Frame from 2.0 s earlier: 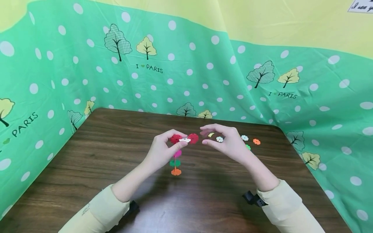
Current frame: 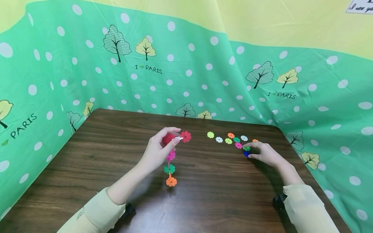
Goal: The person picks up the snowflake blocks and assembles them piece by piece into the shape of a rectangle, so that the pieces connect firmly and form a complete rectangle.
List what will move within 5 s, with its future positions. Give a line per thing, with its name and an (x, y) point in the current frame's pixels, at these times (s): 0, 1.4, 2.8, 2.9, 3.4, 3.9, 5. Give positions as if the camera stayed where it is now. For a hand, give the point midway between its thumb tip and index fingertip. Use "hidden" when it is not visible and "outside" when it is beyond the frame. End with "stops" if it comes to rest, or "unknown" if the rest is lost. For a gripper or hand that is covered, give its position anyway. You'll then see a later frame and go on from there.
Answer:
blue snowflake block: (247, 154) (248, 153) (234, 132) (233, 131) (222, 130) (211, 135) (198, 140)
left hand: (185, 136) (187, 137) (189, 137) (190, 137) (191, 136) (193, 136) (195, 139)
right hand: (253, 152) (255, 155) (239, 133) (238, 132) (228, 130) (216, 136) (207, 143)

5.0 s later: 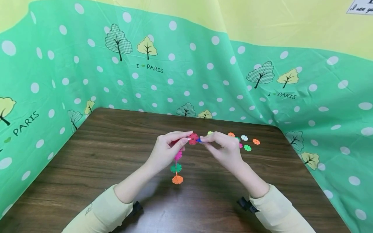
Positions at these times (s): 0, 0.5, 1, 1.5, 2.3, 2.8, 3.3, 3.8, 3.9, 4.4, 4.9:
multicolored snowflake block assembly: (179, 154) (177, 156) (179, 157) (176, 157) (174, 157) stops
right hand: (208, 142) (207, 142) (210, 140) (221, 139) (245, 141) (251, 141) (252, 144) (252, 147) stops

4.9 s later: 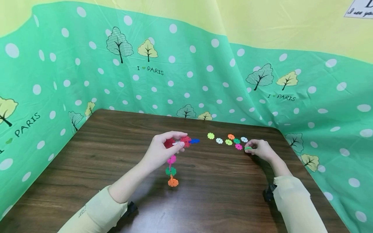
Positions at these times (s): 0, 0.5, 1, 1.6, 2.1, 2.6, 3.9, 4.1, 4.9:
light green snowflake block: (248, 148) (246, 139) (242, 131) (235, 125) (227, 127) (214, 136) (203, 143) stops
right hand: (253, 150) (250, 142) (246, 132) (239, 126) (232, 128) (219, 136) (208, 144) (208, 144) (224, 139)

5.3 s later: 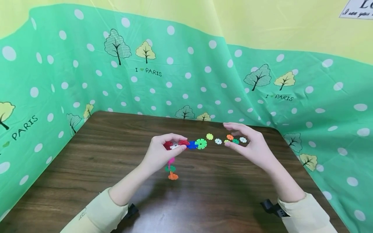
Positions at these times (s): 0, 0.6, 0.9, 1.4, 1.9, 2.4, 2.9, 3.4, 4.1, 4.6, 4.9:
light green snowflake block: (200, 144) (199, 144) (199, 144) (200, 145) (199, 146) (200, 146) (201, 145) (201, 146) (199, 143) (196, 137) (195, 135)
pink snowflake block: (237, 147) (237, 147) (237, 147) (237, 147) (237, 147) (237, 148) (237, 149) (238, 150) (236, 144) (236, 135) (235, 132)
right hand: (231, 136) (243, 138) (248, 138) (249, 142) (246, 146) (245, 148) (244, 150) (245, 151) (243, 145) (242, 137) (241, 134)

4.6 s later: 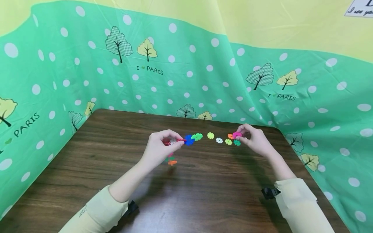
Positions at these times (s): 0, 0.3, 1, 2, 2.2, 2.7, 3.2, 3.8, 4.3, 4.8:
multicolored snowflake block assembly: (171, 155) (173, 156) (181, 160) (186, 159) (186, 159) (186, 159) (188, 157) (187, 159) (186, 162) (185, 162)
blue snowflake block: (189, 140) (189, 139) (184, 137) (187, 140) (188, 141) (188, 141) (188, 146) (185, 153) (183, 154) (180, 154)
light green snowflake block: (197, 137) (196, 134) (187, 129) (189, 133) (190, 134) (190, 135) (189, 140) (186, 148) (184, 153) (182, 152)
pink snowflake block: (237, 135) (236, 132) (227, 130) (201, 135) (200, 136) (200, 138) (197, 141) (193, 149) (190, 154) (189, 153)
left hand: (189, 142) (188, 142) (186, 140) (190, 138) (191, 139) (192, 140) (194, 143) (191, 151) (190, 155) (187, 154)
right hand: (244, 137) (243, 133) (234, 130) (207, 133) (206, 135) (206, 136) (203, 139) (199, 147) (196, 153) (207, 147)

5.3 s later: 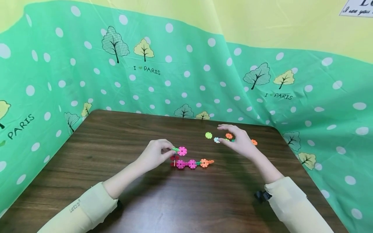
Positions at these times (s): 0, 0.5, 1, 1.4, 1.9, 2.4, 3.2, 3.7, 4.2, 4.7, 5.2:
yellow snowflake block: (209, 135) (209, 135) (209, 135) (209, 135) (209, 136) (209, 136) (209, 135) (201, 139) (190, 146) (187, 148) (187, 151)
right hand: (224, 135) (221, 131) (217, 131) (215, 134) (215, 137) (215, 136) (215, 135) (208, 140) (198, 149) (195, 151) (194, 153)

